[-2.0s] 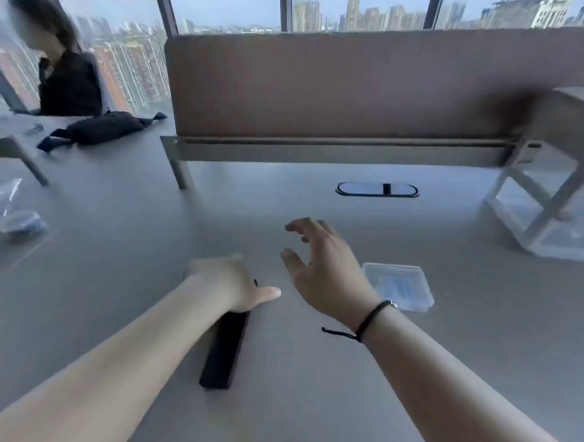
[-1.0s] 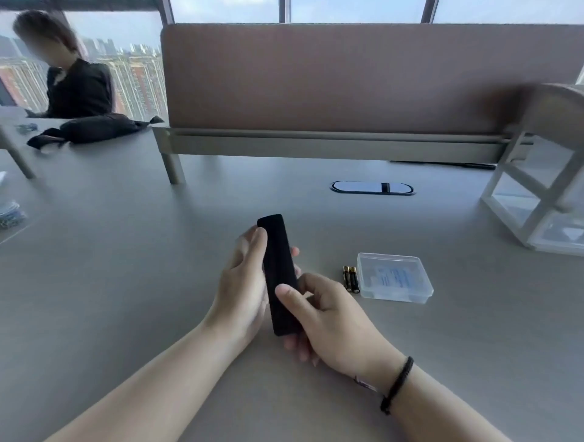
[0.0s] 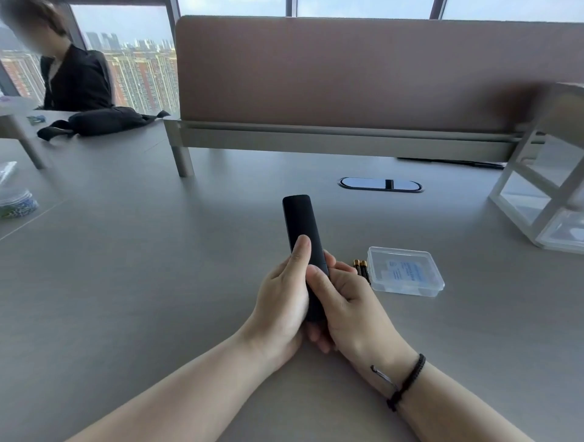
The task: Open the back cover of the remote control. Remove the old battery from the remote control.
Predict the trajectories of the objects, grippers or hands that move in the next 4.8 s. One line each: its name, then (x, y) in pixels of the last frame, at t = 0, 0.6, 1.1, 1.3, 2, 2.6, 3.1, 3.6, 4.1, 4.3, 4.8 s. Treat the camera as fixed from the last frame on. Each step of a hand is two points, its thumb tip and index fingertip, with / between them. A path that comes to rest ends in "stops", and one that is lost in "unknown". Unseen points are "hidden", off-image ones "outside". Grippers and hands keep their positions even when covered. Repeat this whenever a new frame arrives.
black remote control: (307, 257) (278, 235) (302, 239) (311, 246) (306, 245) (291, 232) (253, 216) (283, 233) (301, 239) (309, 245) (300, 241)
black battery cover: (315, 302) (305, 274) (313, 286) (320, 291) (317, 291) (320, 276) (309, 297) hidden hidden hidden hidden
blue and silver battery: hidden hidden hidden hidden hidden hidden (279, 247) (296, 266) (305, 272) (305, 271) (304, 267)
blue and silver battery: hidden hidden hidden hidden hidden hidden (268, 252) (285, 267) (295, 274) (302, 282) (294, 271)
left hand: (312, 234)/(343, 267) (290, 227)/(306, 235) (326, 243)/(336, 273) (325, 243)/(344, 283) (323, 249)/(339, 270) (302, 235)/(315, 247) (258, 209)/(285, 236) (278, 218)/(310, 262) (294, 221)/(318, 273) (307, 231)/(327, 282) (295, 223)/(310, 269)
right hand: (308, 263)/(313, 319) (336, 246)/(340, 288) (328, 245)/(325, 280) (325, 246)/(312, 279) (319, 255)/(298, 260) (292, 283)/(313, 289) (287, 305)/(310, 283) (315, 281)/(315, 257) (305, 287)/(303, 268) (309, 280)/(312, 276) (302, 284)/(308, 291)

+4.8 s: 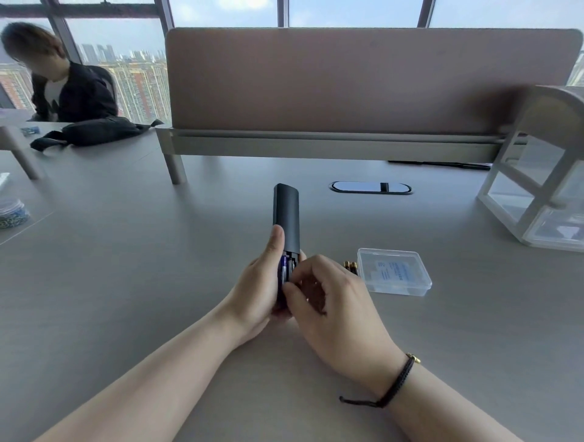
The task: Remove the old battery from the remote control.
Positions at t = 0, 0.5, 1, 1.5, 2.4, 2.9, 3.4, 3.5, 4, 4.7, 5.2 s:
black remote control: (287, 243) (293, 249) (292, 248) (290, 246) (258, 232) (268, 234) (291, 245) (292, 246) (300, 251) (260, 234) (255, 232)
blue and silver battery: (291, 268) (292, 277) (290, 276) (291, 271) (316, 293) (310, 293) stops
blue and silver battery: (283, 272) (284, 276) (282, 275) (282, 271) (270, 261) (269, 264) (283, 278) (283, 279) (293, 285) (328, 289) (317, 298)
left hand: (283, 226)/(298, 270) (289, 230)/(309, 272) (288, 229)/(306, 272) (288, 230)/(300, 269) (255, 217)/(278, 248) (256, 217)/(293, 251) (279, 226)/(306, 275) (281, 225)/(307, 278) (296, 236)/(319, 292) (252, 216)/(282, 248) (245, 215)/(276, 247)
right hand: (291, 285)/(296, 292) (292, 288)/(286, 291) (293, 287)/(289, 291) (303, 287)/(288, 288) (315, 298)/(320, 298) (317, 270)/(327, 272) (287, 289)/(285, 267) (287, 290)/(283, 265) (294, 297)/(297, 276) (329, 267)/(330, 273) (298, 299)/(308, 280)

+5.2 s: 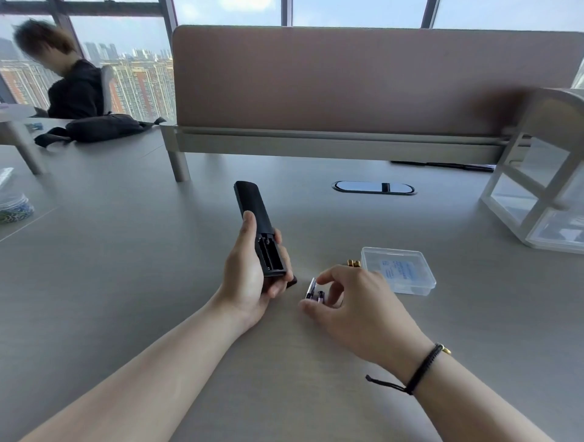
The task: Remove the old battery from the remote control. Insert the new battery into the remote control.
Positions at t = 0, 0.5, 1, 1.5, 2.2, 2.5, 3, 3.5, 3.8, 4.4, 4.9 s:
black remote control: (260, 229) (261, 229) (260, 225) (262, 226) (273, 226) (281, 227) (295, 236) (295, 241) (288, 238) (265, 229) (272, 229)
blue and silver battery: (311, 289) (303, 289) (298, 290) stops
blue and silver battery: (321, 295) (312, 290) stops
black and gold battery: (351, 268) (351, 268) (346, 269) (341, 269) (335, 283) (315, 268) (298, 270) (288, 269) (283, 272) (267, 255) (271, 257)
left hand: (250, 211)/(281, 244) (250, 211)/(282, 244) (246, 209)/(286, 245) (249, 210)/(286, 246) (259, 211)/(296, 251) (266, 212)/(302, 260) (284, 222)/(313, 276) (284, 225)/(308, 276) (276, 223)/(309, 264) (250, 210)/(287, 253) (259, 211)/(293, 259)
right hand: (302, 297)/(312, 278) (296, 295)/(301, 278) (306, 288)/(315, 258) (319, 287)/(335, 292) (333, 288)/(330, 287) (320, 262)/(317, 256) (302, 267)/(303, 263) (290, 285)/(284, 251) (283, 288)/(276, 253) (333, 279)/(338, 290) (346, 287)/(345, 293)

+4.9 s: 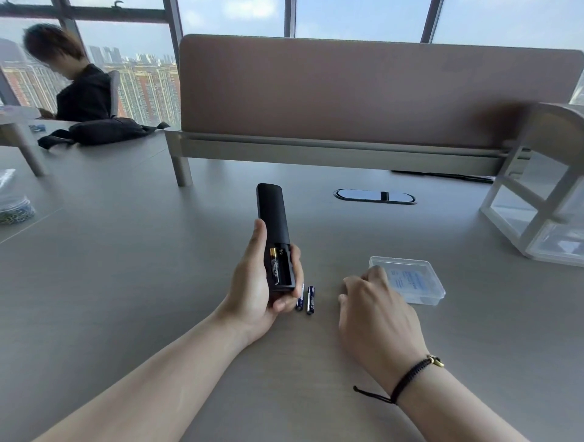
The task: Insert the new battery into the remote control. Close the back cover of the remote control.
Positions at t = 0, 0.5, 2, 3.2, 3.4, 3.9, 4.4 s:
black remote control: (276, 237) (282, 238) (303, 246) (201, 225) (223, 221) (254, 224) (292, 238)
black battery cover: (292, 290) (292, 290) (292, 290) (292, 290) (263, 337) (288, 286) (292, 280)
black and gold battery: (275, 265) (277, 268) (291, 275) (213, 242) (228, 242) (252, 249) hidden
black and gold battery: hidden (346, 277) (301, 276) (220, 240) (236, 240) (259, 249) hidden
left hand: (263, 219)/(296, 268) (270, 222)/(299, 268) (292, 229)/(316, 279) (184, 214)/(230, 233) (207, 209)/(248, 233) (239, 210)/(282, 242) (279, 220)/(316, 267)
right hand: (348, 296)/(347, 303) (348, 282)/(337, 268) (296, 298)/(326, 284) (249, 364)/(271, 356) (246, 382)/(250, 340) (272, 308)/(289, 280) (278, 301)/(293, 264)

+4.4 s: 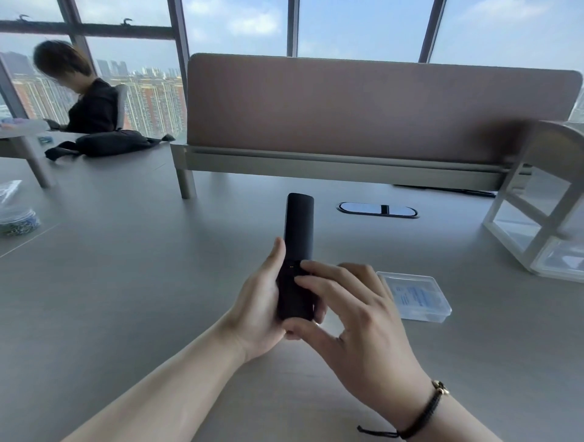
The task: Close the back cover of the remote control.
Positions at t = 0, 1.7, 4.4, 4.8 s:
black remote control: (297, 254) (335, 296) (330, 325) (326, 326)
left hand: (285, 236)/(321, 284) (344, 276)/(364, 297) unknown
right hand: (284, 319)/(299, 281) (349, 259)/(340, 257) (339, 277)/(334, 310) (337, 277)/(332, 311)

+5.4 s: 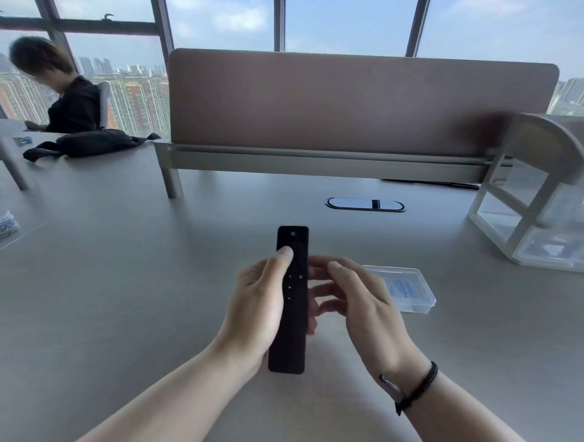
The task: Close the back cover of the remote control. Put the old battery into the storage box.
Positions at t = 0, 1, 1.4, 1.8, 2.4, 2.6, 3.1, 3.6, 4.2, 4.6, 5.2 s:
black remote control: (290, 297) (235, 292) stops
clear plastic storage box: (398, 288) (398, 288) (394, 291) (379, 304) (344, 292) (344, 293) (341, 293) (347, 301) (353, 309) (333, 335) (333, 333)
left hand: (296, 244)/(311, 279) (333, 299)/(305, 269) (322, 289)/(307, 291) (319, 296)/(299, 314) (337, 335)/(335, 274) (339, 323)/(339, 290) (335, 292)/(328, 297) (337, 307)/(333, 296) (352, 330)/(339, 279) (354, 307)/(325, 308) (355, 325)/(342, 313)
right hand: (333, 266)/(305, 277) (347, 272)/(335, 264) (345, 288)/(372, 263) (328, 317)/(367, 256) (327, 325)/(341, 272) (328, 313)/(333, 274) (336, 297)/(324, 272) (353, 271)/(342, 278) (370, 257)/(368, 270) (345, 278)/(346, 296) (346, 275)/(342, 293)

